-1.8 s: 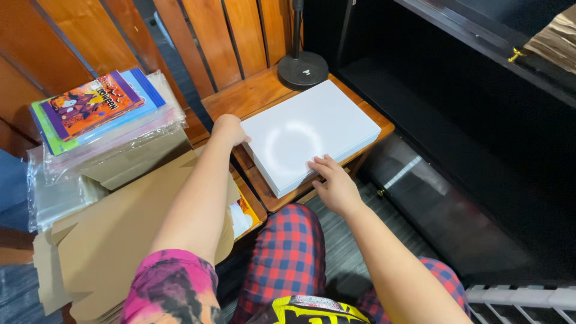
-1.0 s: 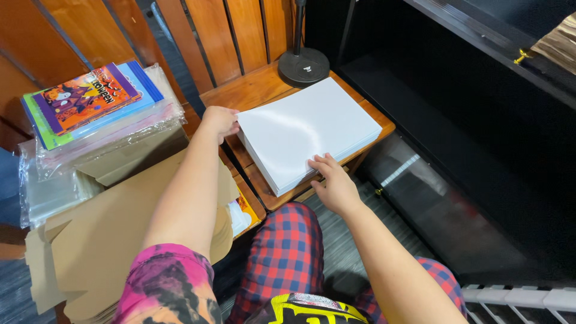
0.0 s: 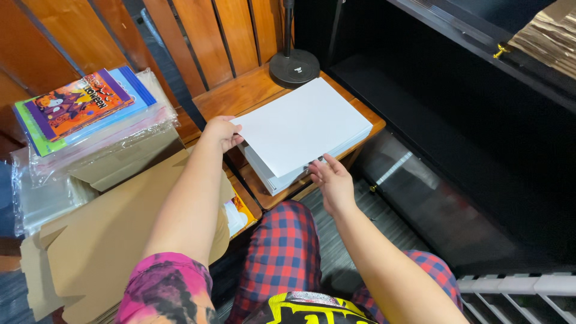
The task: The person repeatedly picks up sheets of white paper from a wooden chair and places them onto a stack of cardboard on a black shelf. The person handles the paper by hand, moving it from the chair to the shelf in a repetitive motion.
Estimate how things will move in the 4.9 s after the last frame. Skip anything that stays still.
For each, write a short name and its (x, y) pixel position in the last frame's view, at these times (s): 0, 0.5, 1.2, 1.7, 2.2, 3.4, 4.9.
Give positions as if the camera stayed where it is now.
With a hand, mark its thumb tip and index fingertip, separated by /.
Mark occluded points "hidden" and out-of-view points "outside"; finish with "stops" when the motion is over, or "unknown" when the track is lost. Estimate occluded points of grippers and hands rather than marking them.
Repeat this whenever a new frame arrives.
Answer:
glossy white paper sheet: (301, 126) (302, 130) (304, 125) (305, 127) (310, 131) (316, 130) outside
left hand: (241, 127)/(232, 119) (243, 135)/(237, 124) (242, 136)/(239, 125) (246, 133)/(240, 124) (268, 161)/(263, 154) (278, 167)/(266, 151) outside
right hand: (318, 163)/(326, 156) (318, 164)/(318, 160) (316, 155)/(318, 145) (308, 164)/(325, 146) (350, 154)/(351, 145) (361, 156)/(363, 144) outside

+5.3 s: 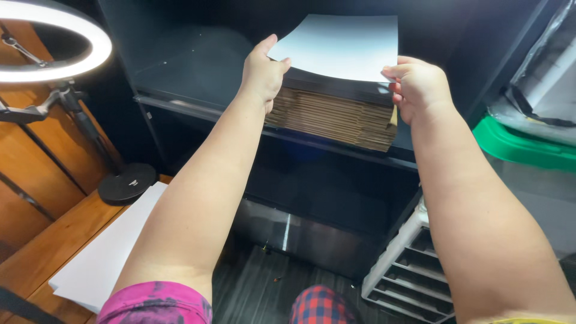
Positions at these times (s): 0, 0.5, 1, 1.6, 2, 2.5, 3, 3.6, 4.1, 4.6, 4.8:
glossy white paper sheet: (342, 47) (348, 56) (345, 63) stops
glossy white paper sheet: (108, 252) (108, 252) (108, 252) (108, 252) (108, 252) (108, 252) (108, 252) (108, 252) (108, 252) (108, 252) (162, 234)
left hand: (286, 62)/(275, 36) (298, 66)/(289, 46) (297, 73)/(287, 53) (295, 75)/(284, 62) (289, 78)/(292, 71) (262, 167)/(260, 151) (158, 282)/(157, 274) (166, 302)/(152, 284) (164, 302)/(151, 288) (156, 308)/(152, 288) (156, 302)/(155, 286)
right hand: (383, 72)/(385, 61) (385, 79)/(386, 69) (382, 82)/(385, 75) (382, 82)/(399, 69) (381, 94)/(386, 93) (381, 112)/(389, 90) (323, 159)/(322, 153) (189, 270)/(183, 254) (174, 276)/(169, 258) (178, 267)/(179, 258) (183, 264)/(191, 257)

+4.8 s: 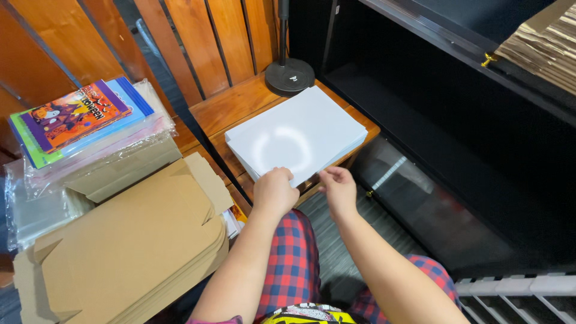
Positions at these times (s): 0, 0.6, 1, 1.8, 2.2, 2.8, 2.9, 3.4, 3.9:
glossy white paper sheet: (296, 135) (295, 132) (300, 137) (299, 143) (301, 141) (328, 118) (339, 106) outside outside
left hand: (291, 191)/(292, 177) (289, 183)/(261, 162) (284, 179)/(254, 159) (272, 178)/(255, 169) (268, 177)/(248, 167) (286, 149)/(269, 138) (290, 139)/(273, 125) (413, 23)/outside outside
right hand: (320, 171)/(327, 169) (288, 168)/(296, 168) (303, 177)/(312, 166) (341, 172)/(340, 170) (340, 175)/(340, 165) (365, 146)/(365, 133) (378, 138)/(377, 123) (567, 43)/outside outside

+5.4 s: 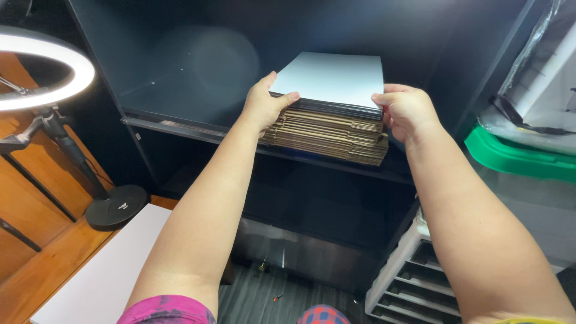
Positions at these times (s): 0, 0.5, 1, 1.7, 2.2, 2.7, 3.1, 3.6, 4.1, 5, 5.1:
left hand: (300, 95)/(273, 75) (298, 96)/(272, 77) (298, 96)/(272, 79) (280, 106)/(268, 88) (236, 242)/(231, 229) (207, 307)/(207, 295) (216, 316)/(215, 307) outside/(219, 321) outside (235, 304)/(237, 297) (203, 280)/(205, 275)
right hand: (372, 100)/(376, 90) (373, 100)/(383, 89) (376, 97)/(389, 83) (372, 107)/(375, 95) (322, 194)/(317, 190) (275, 286)/(271, 283) (279, 306)/(277, 301) (272, 307)/(270, 303) (262, 319)/(261, 318) (280, 298)/(279, 296) (279, 296)/(277, 293)

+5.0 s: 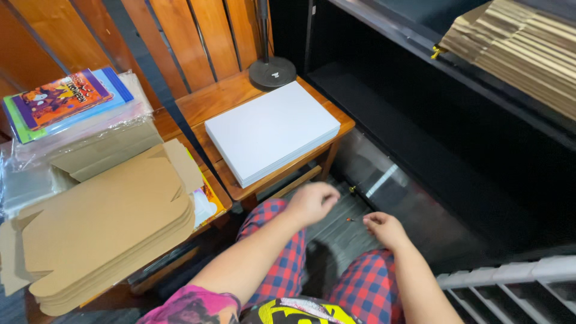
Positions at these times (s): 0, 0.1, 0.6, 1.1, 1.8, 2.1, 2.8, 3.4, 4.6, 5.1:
stiff white sheet: (273, 130) (273, 130) (273, 130) (270, 123) (290, 123) (302, 117) (302, 115) (302, 115) (294, 124) (294, 125)
stack of white sheets: (273, 135) (273, 135) (273, 135) (270, 129) (289, 129) (301, 123) stops
left hand: (336, 198)/(339, 195) (321, 165)/(323, 163) (240, 113)/(228, 105) (244, 125)/(226, 118) (263, 129)/(239, 127) (273, 134)/(257, 131) (269, 142)/(262, 133) (271, 143)/(266, 133) (269, 165)/(257, 155) (260, 164)/(249, 152)
right hand: (364, 221)/(363, 220) (364, 219)/(363, 217) (299, 183)/(306, 179) (272, 177)/(290, 179) (282, 176)/(299, 167) (312, 164)/(329, 156) (322, 175)/(331, 161) (321, 174)/(328, 162) (324, 179)/(329, 171) (330, 178)/(340, 169)

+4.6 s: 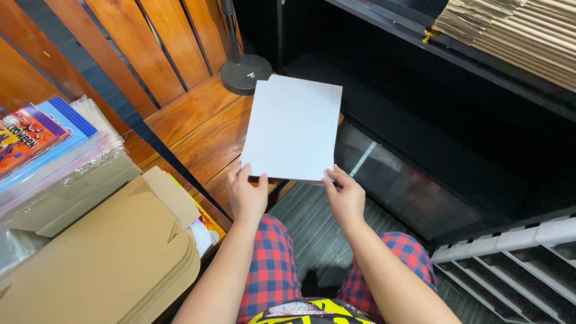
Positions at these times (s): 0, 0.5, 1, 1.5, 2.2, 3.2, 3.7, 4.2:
stiff white sheet: (291, 131) (290, 134) (289, 130) (321, 68) outside outside outside outside
left hand: (264, 176)/(248, 166) (255, 176)/(239, 164) (257, 164)/(234, 156) (267, 138)/(238, 116) outside outside outside outside
right hand: (325, 180)/(329, 170) (331, 179)/(339, 166) (337, 164)/(342, 149) (413, 118)/(415, 94) outside outside outside outside

